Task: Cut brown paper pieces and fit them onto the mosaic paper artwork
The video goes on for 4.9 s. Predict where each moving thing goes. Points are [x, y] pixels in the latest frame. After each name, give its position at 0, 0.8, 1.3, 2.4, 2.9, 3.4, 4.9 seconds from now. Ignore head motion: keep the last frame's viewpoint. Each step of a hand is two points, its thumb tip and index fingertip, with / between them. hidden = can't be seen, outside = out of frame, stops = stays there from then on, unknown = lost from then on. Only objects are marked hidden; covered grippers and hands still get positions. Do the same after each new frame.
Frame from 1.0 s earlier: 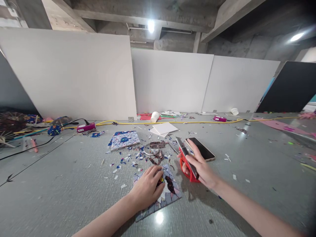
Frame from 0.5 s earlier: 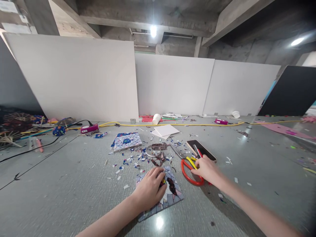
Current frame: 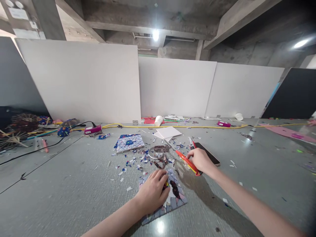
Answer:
scissors with red and yellow handles: [182, 156] [173, 156] stops
red and black utility knife: [196, 151] [189, 147] [206, 177] [204, 199] [205, 187] [206, 184] [207, 181]
left hand: [168, 187]/[172, 180] [169, 188]/[171, 181] [171, 190]/[175, 184] [170, 190]/[175, 184] [171, 190]/[178, 186] stops
right hand: [186, 161]/[186, 162] [197, 160]/[182, 156] [186, 175]/[187, 177] [181, 189]/[177, 186] [184, 184]/[180, 184] [184, 184]/[181, 184] [185, 185]/[185, 187]

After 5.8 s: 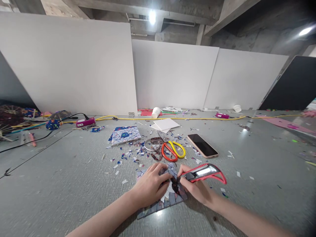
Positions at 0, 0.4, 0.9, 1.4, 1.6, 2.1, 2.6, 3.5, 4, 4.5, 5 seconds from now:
red and black utility knife: [203, 173] [204, 172] [211, 165] [211, 168] [211, 169] [200, 183] [172, 179] [148, 165] [152, 167] [169, 178] [199, 156]
left hand: [168, 182]/[175, 178] [168, 183]/[175, 179] [168, 182]/[176, 175] [167, 182]/[173, 170] [167, 183]/[175, 178] [173, 176]/[176, 170] [169, 179]/[174, 170] [145, 147]/[153, 164] [153, 154]/[157, 162] [166, 165]/[169, 176] [164, 176]/[166, 164]
right hand: [182, 179]/[183, 181] [183, 179]/[183, 181] [185, 169]/[183, 170] [183, 169]/[182, 170] [183, 169]/[181, 170] [184, 163]/[184, 152] [179, 175]/[176, 153] [178, 180]/[169, 169] [178, 181]/[169, 170] [180, 185]/[166, 169] [192, 151]/[193, 144]

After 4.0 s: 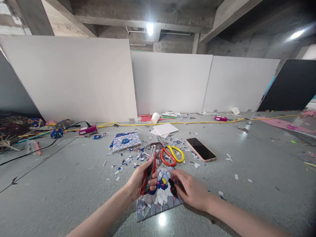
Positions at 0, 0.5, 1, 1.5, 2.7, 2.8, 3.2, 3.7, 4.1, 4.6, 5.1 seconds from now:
scissors with red and yellow handles: [170, 153] [170, 153] [170, 153] [170, 153] [175, 147] stops
red and black utility knife: [149, 171] [163, 180] [192, 160] [196, 168] [201, 167] stops
mosaic paper artwork: [159, 194] [159, 194] [159, 194] [159, 193] [165, 184] stops
brown paper piece: [157, 160] [157, 160] [157, 160] [157, 160] [157, 160] [157, 160] [158, 156] [162, 148] [164, 162] [162, 166] [161, 166]
left hand: [153, 159]/[156, 167] [165, 170]/[168, 180] [164, 181]/[165, 168] [167, 221]/[164, 172] [169, 210]/[167, 171] [169, 195]/[167, 170] [155, 169]/[158, 168] [156, 171]/[158, 173] [161, 171]/[158, 158] [162, 172]/[166, 170] [161, 169]/[161, 167]
right hand: [177, 185]/[168, 174] [179, 189]/[164, 173] [190, 155]/[191, 149] [193, 162]/[190, 156] [178, 152]/[180, 151] [178, 153]/[179, 151] [159, 158]/[160, 154] [165, 146]/[163, 148] [166, 162]/[165, 163] [164, 172]/[165, 163] [167, 166]/[162, 160]

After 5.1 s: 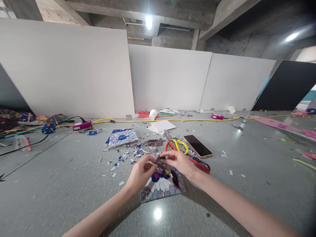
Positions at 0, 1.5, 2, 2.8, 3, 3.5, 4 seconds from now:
brown paper piece: [159, 162] [155, 162] [145, 161] [145, 154] [144, 154] [146, 155] [147, 156]
thin white tape roll: [150, 147] [150, 147] [150, 147] [148, 145] [149, 142] [154, 140] [156, 141]
left hand: [158, 166]/[158, 163] [156, 163]/[154, 157] [145, 162]/[149, 153] [147, 163]/[152, 162] [148, 163]/[152, 161] [149, 164]/[153, 160] [154, 148]/[157, 147]
right hand: [164, 162]/[159, 156] [164, 171]/[159, 170] [178, 154]/[174, 154] [153, 150]/[148, 152] [151, 147]/[147, 147] [157, 142]/[156, 142] [162, 146]/[158, 148]

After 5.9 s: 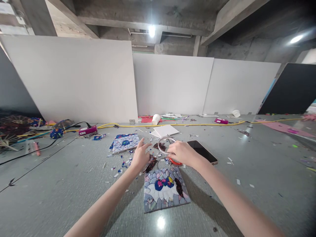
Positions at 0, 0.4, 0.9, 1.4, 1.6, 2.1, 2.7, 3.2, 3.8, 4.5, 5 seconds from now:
thin white tape roll: [167, 145] [170, 149] [179, 170] [179, 169] [179, 169] [191, 158] [184, 174] [180, 176] stops
left hand: [153, 150]/[154, 146] [162, 150]/[164, 152] [167, 176]/[169, 166] [168, 177]/[170, 171] [166, 176]/[168, 176] [175, 191]/[168, 164] [162, 214]/[172, 175] [162, 215]/[171, 175] [162, 215]/[172, 176] [163, 216]/[170, 193] [164, 216]/[172, 198]
right hand: [167, 156]/[170, 157] [164, 157]/[163, 138] [175, 184]/[173, 186] [176, 184]/[172, 183] [176, 183]/[172, 183] [186, 166]/[180, 167] [177, 181]/[179, 185] [174, 187]/[177, 191] [173, 186]/[174, 190] stops

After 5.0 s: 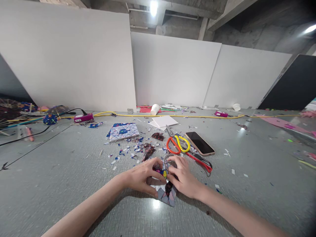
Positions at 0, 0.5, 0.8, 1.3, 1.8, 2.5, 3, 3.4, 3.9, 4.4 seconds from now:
red and black utility knife: [200, 161] [200, 161] [200, 161] [202, 161] [201, 148] [193, 160] [203, 161] [195, 154] [197, 152] [202, 158]
left hand: [159, 200]/[167, 185] [162, 197]/[166, 189] [162, 202]/[167, 187] [161, 197]/[170, 174] [158, 197]/[167, 171] stops
right hand: [169, 174]/[169, 177] [169, 175]/[169, 175] [168, 172]/[166, 165] [204, 163]/[200, 159] [201, 151]/[195, 146] [191, 150]/[178, 149] [188, 155]/[183, 165] [189, 151]/[188, 150] [191, 149]/[192, 147] [183, 160]/[186, 157]

